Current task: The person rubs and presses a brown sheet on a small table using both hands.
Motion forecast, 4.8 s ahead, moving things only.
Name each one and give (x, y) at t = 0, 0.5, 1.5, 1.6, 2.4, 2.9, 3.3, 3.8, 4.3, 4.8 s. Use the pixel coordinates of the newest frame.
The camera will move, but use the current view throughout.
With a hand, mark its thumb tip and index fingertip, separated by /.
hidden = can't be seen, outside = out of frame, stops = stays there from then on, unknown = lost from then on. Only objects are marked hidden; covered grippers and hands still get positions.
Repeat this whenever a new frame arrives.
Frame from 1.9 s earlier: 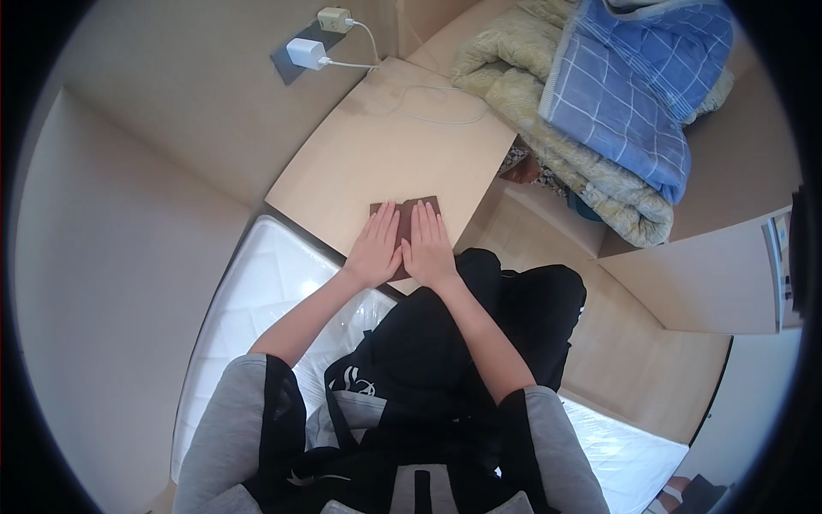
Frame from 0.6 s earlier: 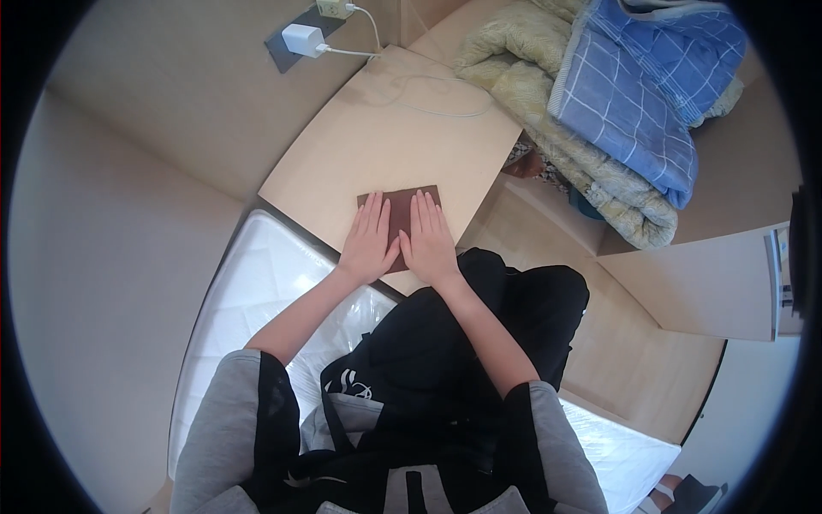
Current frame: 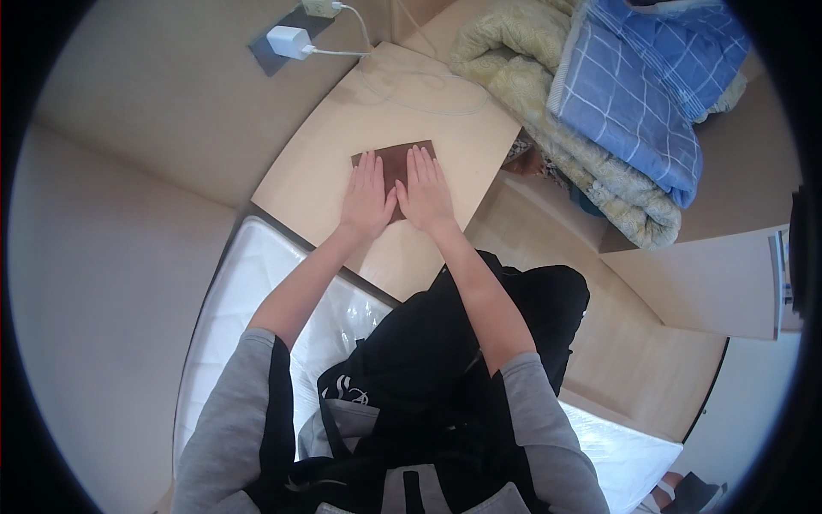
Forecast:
brown square sheet: (394, 184) (399, 224) (408, 180) (409, 187) (416, 230) (415, 233) (415, 235) (418, 241) (436, 257) (433, 271)
left hand: (393, 189)/(375, 156) (397, 230)/(380, 195) (404, 184)/(390, 152) (406, 192)/(391, 160) (410, 240)/(395, 205) unknown
right hand: (399, 180)/(413, 149) (403, 223)/(419, 191) (412, 178)/(429, 149) (412, 189)/(429, 160) unknown

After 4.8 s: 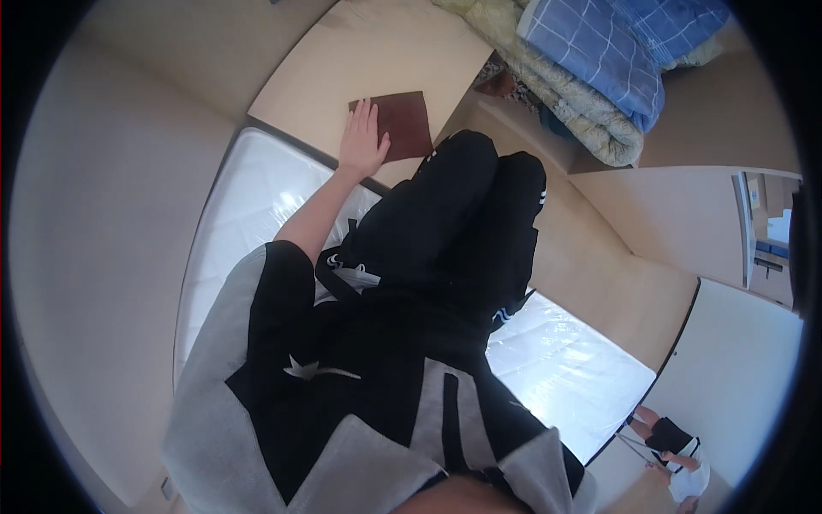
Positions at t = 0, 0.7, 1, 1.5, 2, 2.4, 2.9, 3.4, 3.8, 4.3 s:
brown square sheet: (390, 127) (422, 138) (398, 144) (396, 154) (400, 147) (401, 130) (404, 180) (403, 141) (404, 174) (402, 184)
left hand: (385, 132)/(372, 103) (400, 148)/(387, 117) (391, 151)/(378, 122) (392, 153)/(379, 131) (394, 146)/(382, 118) unknown
right hand: (554, 401)/(546, 404) (577, 308)/(575, 310) (445, 135)/(444, 126) (396, 144)/(401, 119) (401, 139)/(407, 112) (401, 123)/(410, 97) (402, 172)/(411, 144) (402, 133)/(411, 107) (404, 165)/(414, 138) (403, 177)/(414, 148)

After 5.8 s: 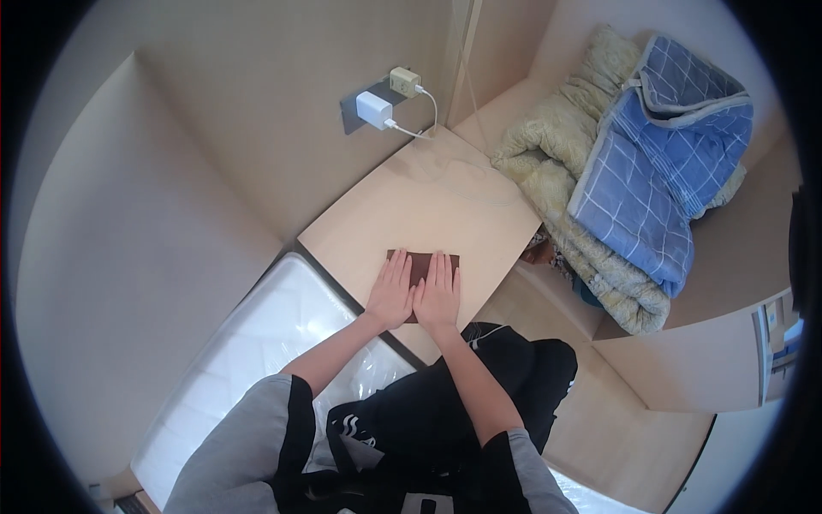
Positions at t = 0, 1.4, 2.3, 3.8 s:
brown square sheet: (421, 287) (427, 270) (426, 312) (428, 342)
left hand: (414, 286)/(406, 256) (420, 271)/(413, 241) unknown
right hand: (422, 282)/(438, 255) (426, 266)/(443, 241) (427, 305)/(444, 279) (429, 335)/(449, 310)

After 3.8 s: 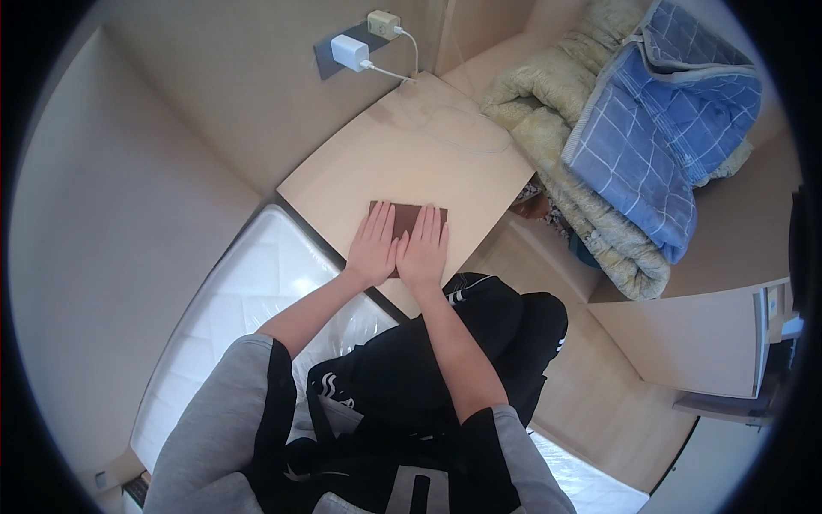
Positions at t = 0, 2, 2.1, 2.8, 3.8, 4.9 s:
brown square sheet: (406, 242) (420, 225) (419, 228) (418, 237) (416, 260) (422, 240)
left hand: (395, 240)/(388, 207) (412, 225)/(400, 195) (412, 225)/(400, 195) (410, 235)/(400, 203) unknown
right hand: (407, 234)/(427, 208) (422, 218)/(445, 196) (422, 220)/(445, 198) (420, 230)/(444, 205) (419, 251)/(442, 228) (425, 233)/(448, 210)

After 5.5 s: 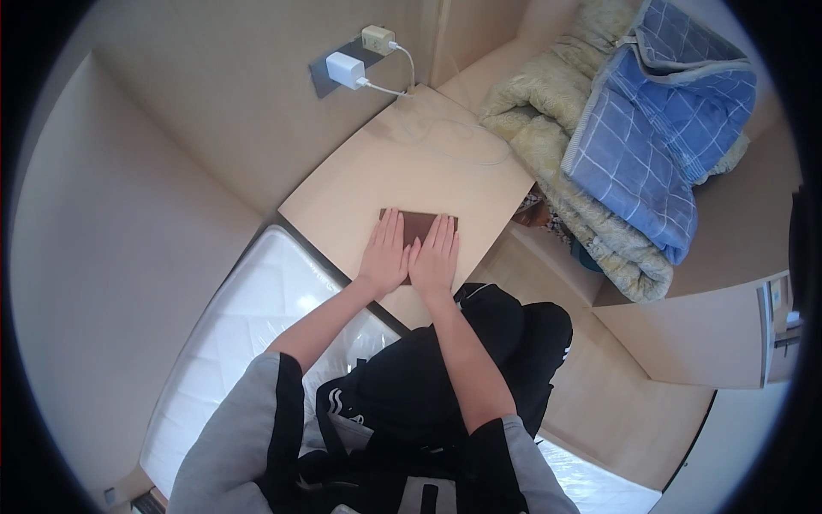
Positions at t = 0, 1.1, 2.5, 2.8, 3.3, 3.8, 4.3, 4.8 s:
brown square sheet: (416, 248) (420, 274) (417, 284) (421, 266) (423, 248) (419, 313) (426, 282) (427, 288)
right hand: (416, 240)/(441, 216) (418, 266)/(445, 242) (418, 277)/(433, 250) (421, 259)/(436, 232) (424, 242)/(439, 217) (417, 305)/(436, 278) (426, 277)/(443, 250) (428, 281)/(444, 255)

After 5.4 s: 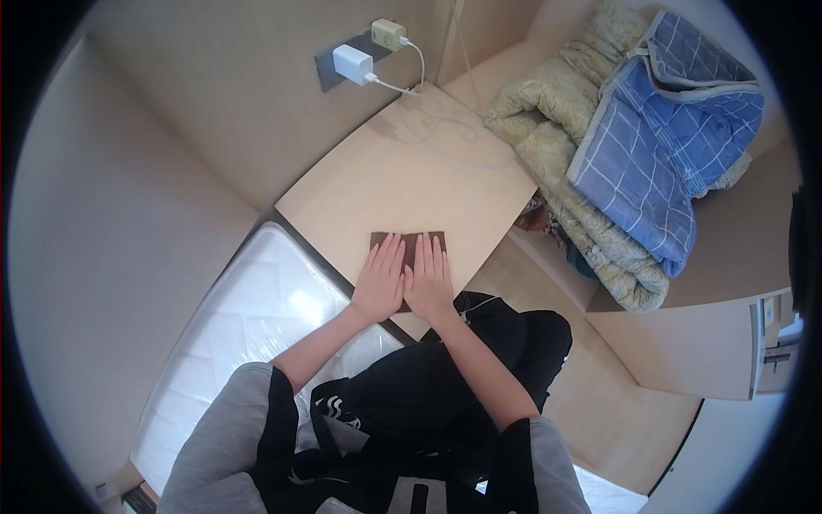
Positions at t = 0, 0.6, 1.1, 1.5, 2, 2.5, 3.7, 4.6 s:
brown square sheet: (408, 272) (414, 228) (407, 278) (413, 242) (411, 251) (406, 279) (409, 292) (420, 255)
left hand: (403, 275)/(399, 242) (409, 231)/(402, 199) (400, 282)/(394, 248) (406, 243)/(403, 208) (404, 250)/(397, 219) (399, 281)/(396, 247) unknown
right hand: (408, 269)/(424, 238) (421, 223)/(434, 198) (408, 273)/(425, 245) (415, 236)/(432, 210) (412, 246)/(431, 221) (408, 274)/(425, 245) (410, 289)/(429, 261) (421, 250)/(443, 226)

